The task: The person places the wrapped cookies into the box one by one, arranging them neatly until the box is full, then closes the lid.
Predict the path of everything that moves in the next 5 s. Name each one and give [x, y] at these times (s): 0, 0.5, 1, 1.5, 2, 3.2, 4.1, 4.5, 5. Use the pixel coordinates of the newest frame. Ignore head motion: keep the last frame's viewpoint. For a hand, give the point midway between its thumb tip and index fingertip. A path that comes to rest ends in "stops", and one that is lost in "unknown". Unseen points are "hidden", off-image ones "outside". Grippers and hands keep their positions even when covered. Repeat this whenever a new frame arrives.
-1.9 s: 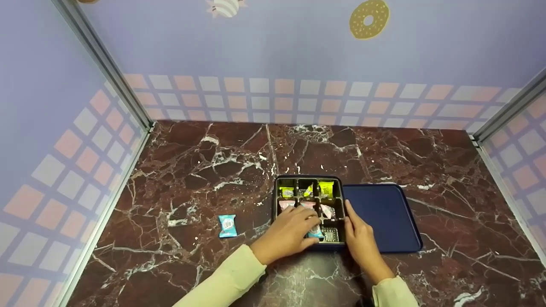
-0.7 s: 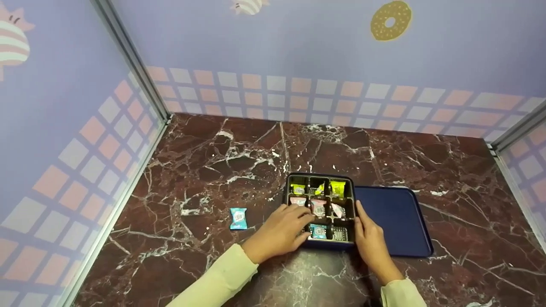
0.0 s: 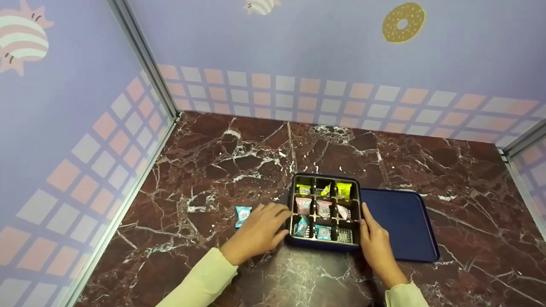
blue wrapped cookie: [243, 216] [243, 216] [243, 216] [243, 216] [246, 220] [246, 220] [249, 219] [255, 221] [262, 223]
left hand: [288, 218] [277, 212] [270, 212] [258, 212] [253, 214] [251, 213] [254, 213] [259, 214] [266, 216]

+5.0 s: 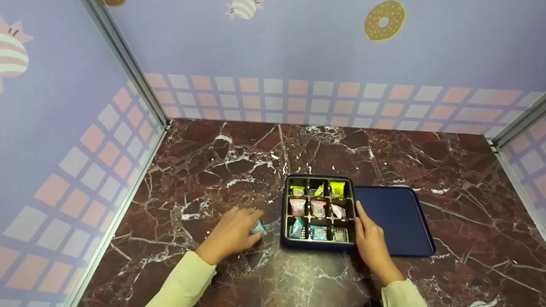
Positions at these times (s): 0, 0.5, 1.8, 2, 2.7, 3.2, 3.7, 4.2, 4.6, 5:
blue wrapped cookie: [256, 227] [271, 225] [315, 226] [324, 227] [339, 231] [346, 235] [345, 236] stops
left hand: [261, 220] [275, 216] [318, 221] [326, 222] [340, 222] [348, 227] [346, 226] [343, 224] [329, 215] [307, 197]

